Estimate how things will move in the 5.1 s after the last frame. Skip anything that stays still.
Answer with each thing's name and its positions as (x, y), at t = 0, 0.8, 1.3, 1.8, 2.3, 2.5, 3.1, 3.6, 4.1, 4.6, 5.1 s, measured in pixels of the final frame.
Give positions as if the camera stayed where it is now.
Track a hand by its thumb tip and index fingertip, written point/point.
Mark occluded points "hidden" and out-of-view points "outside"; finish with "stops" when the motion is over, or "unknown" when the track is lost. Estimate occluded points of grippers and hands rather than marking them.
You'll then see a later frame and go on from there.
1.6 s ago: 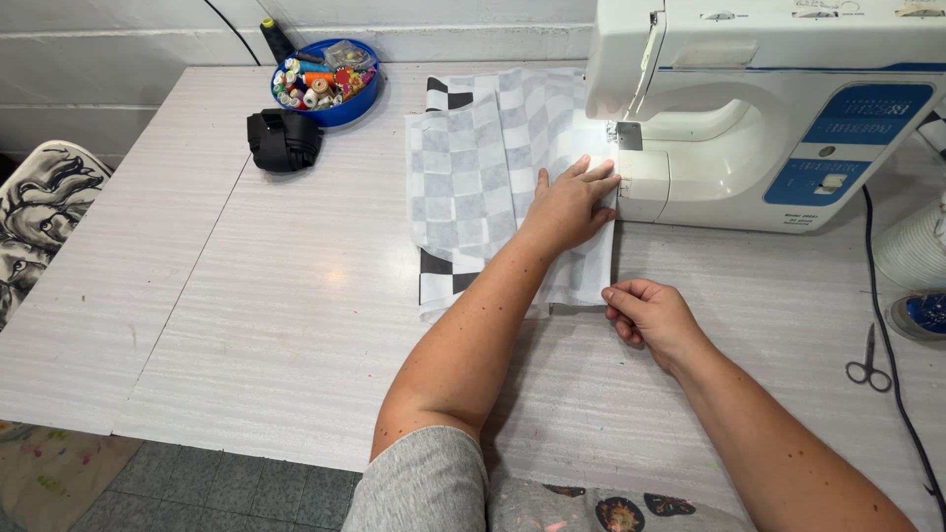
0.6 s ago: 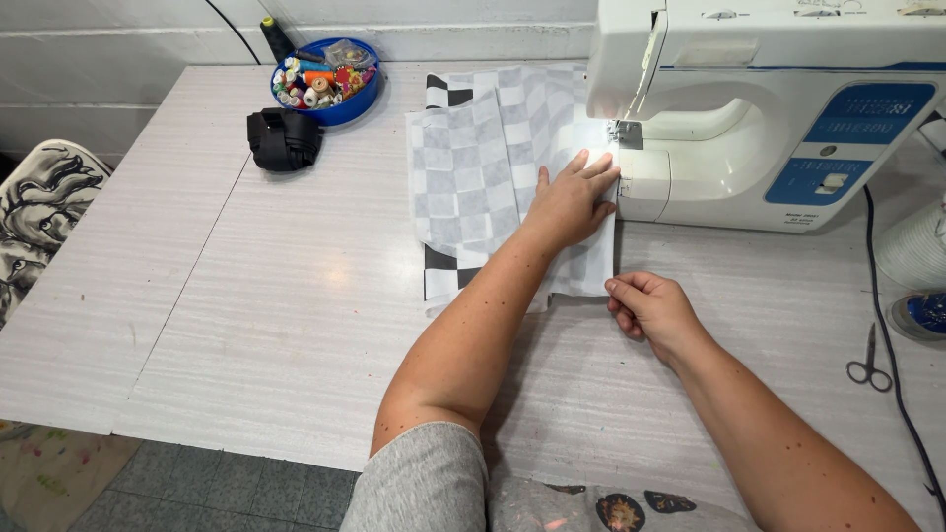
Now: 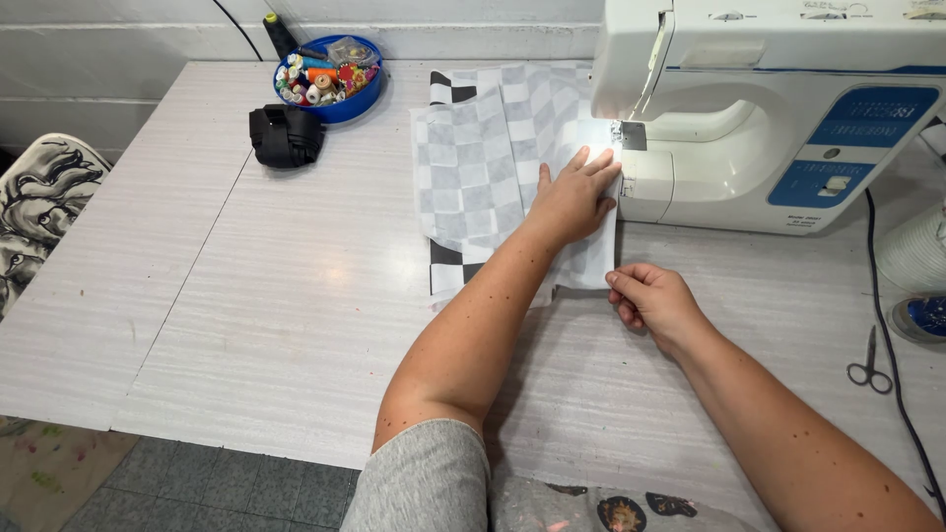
checkered fabric with white lining: (514, 176) (514, 170) (515, 169) (514, 168) (515, 166) (515, 165) (515, 162) (516, 160) stops
left hand: (610, 203)/(619, 164) (610, 202)/(617, 168) (597, 201)/(618, 184) (598, 198)/(618, 179) (597, 197)/(618, 174) (595, 197)/(619, 171) (592, 195)/(618, 167) (593, 195)/(618, 163) (610, 207)/(617, 184) stops
right hand: (610, 275)/(608, 278) (610, 269)/(609, 271) (609, 265)/(607, 266) (610, 262)/(608, 262) (610, 259)/(609, 259) (611, 257)/(609, 257) (610, 253)/(609, 253) (610, 249)/(607, 251) (606, 244)/(604, 247) stops

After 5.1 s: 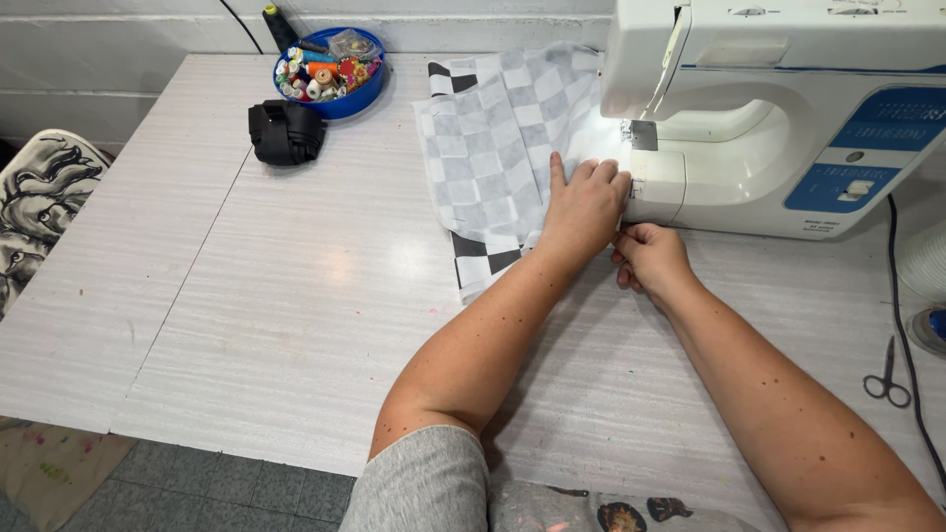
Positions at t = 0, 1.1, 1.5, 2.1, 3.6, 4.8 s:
left hand: (616, 208)/(621, 182) (617, 198)/(627, 178) (619, 197)/(628, 174) (620, 196)/(629, 180) (622, 187)/(625, 176) (622, 215)/(626, 186)
right hand: (617, 238)/(612, 243) (618, 233)/(613, 236) (633, 228)/(632, 224) (626, 238)/(622, 216) (623, 240)/(624, 205) (629, 228)/(629, 199)

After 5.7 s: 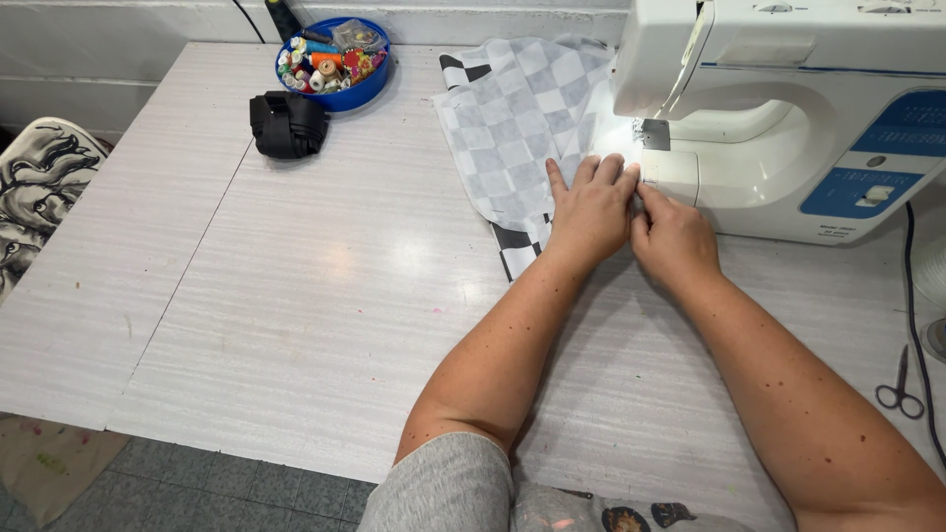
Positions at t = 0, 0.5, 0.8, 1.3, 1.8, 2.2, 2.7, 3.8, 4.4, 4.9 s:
left hand: (636, 210)/(633, 169) (613, 194)/(636, 178) (618, 206)/(636, 174) (630, 196)/(632, 170) (629, 174)/(631, 174) (627, 170)/(632, 175) (626, 169)/(632, 171) (626, 172)/(632, 167) (624, 171)/(631, 171) (613, 172)/(627, 173)
right hand: (640, 217)/(637, 188) (650, 211)/(640, 183) (645, 202)/(642, 183) (649, 174)/(648, 175) (649, 174)/(648, 175) (649, 174)/(653, 194) (659, 183)/(647, 173) (647, 173)/(645, 170) (650, 185)/(641, 176) (660, 194)/(646, 180)

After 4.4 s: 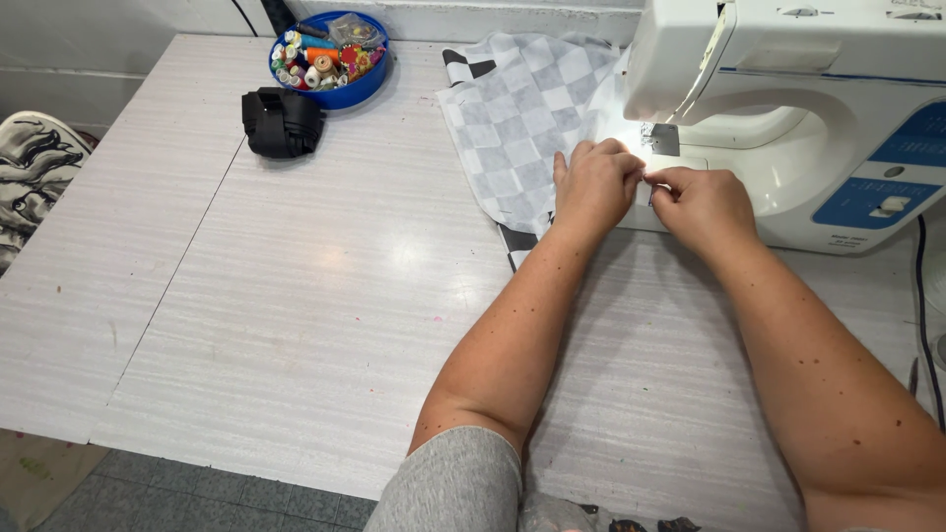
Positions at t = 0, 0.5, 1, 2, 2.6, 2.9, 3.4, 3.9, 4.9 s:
left hand: (634, 176)/(640, 176) (622, 177)/(637, 178) (622, 182)/(637, 178) (622, 195)/(641, 194) (612, 199)/(639, 189) stops

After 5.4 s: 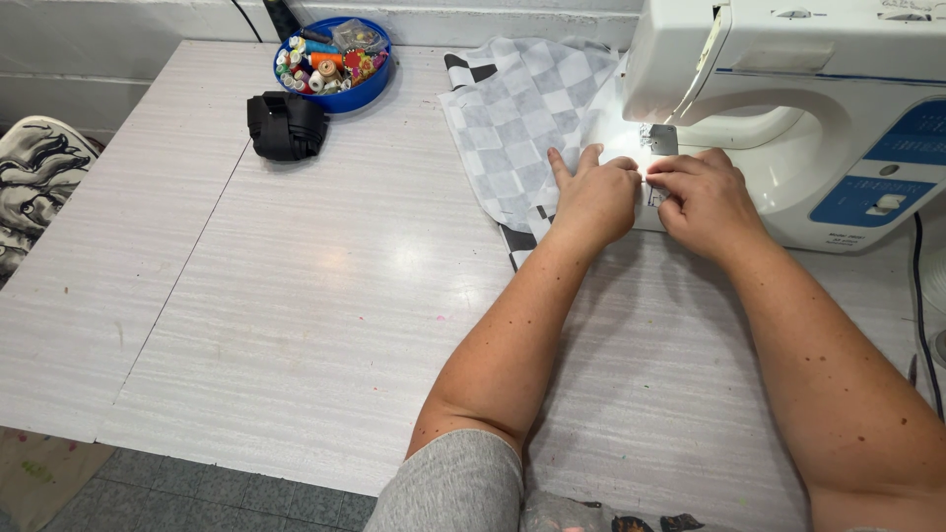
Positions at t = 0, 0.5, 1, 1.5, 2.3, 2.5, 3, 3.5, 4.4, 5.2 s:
left hand: (610, 202)/(636, 187) (616, 201)/(636, 183) (614, 194)/(637, 176) (619, 180)/(639, 168) (634, 167)/(637, 161) (633, 167)/(636, 159) (631, 163)/(639, 153) stops
right hand: (668, 199)/(652, 183) (666, 197)/(650, 181) (660, 190)/(650, 177) (655, 189)/(651, 170) (653, 177)/(656, 159) (651, 180)/(653, 156) (782, 211)/(771, 186) (882, 251)/(897, 210) (865, 248)/(877, 207) (865, 245)/(860, 228)

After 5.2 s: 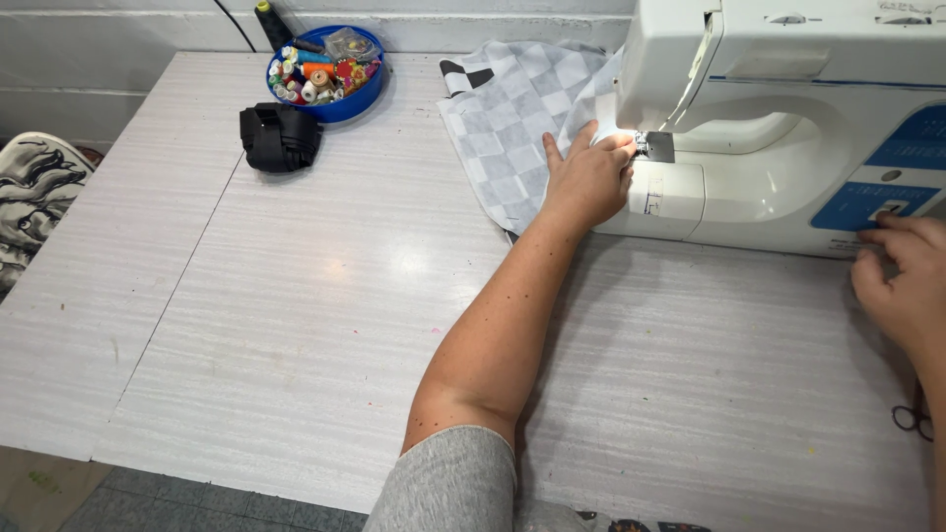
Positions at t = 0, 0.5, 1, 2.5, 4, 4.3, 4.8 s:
checkered fabric with white lining: (540, 126) (540, 127) (540, 128) (534, 131) (467, 265) (472, 265) (477, 262)
left hand: (628, 166)/(635, 153) (634, 172)/(633, 157) (649, 180)/(633, 151) (588, 164)/(587, 144) (487, 372)/(472, 345) (504, 351)/(487, 325) (545, 320)/(549, 287)
right hand: (869, 250)/(863, 232) (864, 256)/(863, 234) (869, 263)/(873, 235) (718, 102)/(709, 76) (662, 336)/(664, 302) (639, 333)/(647, 306) (641, 338)/(639, 314)

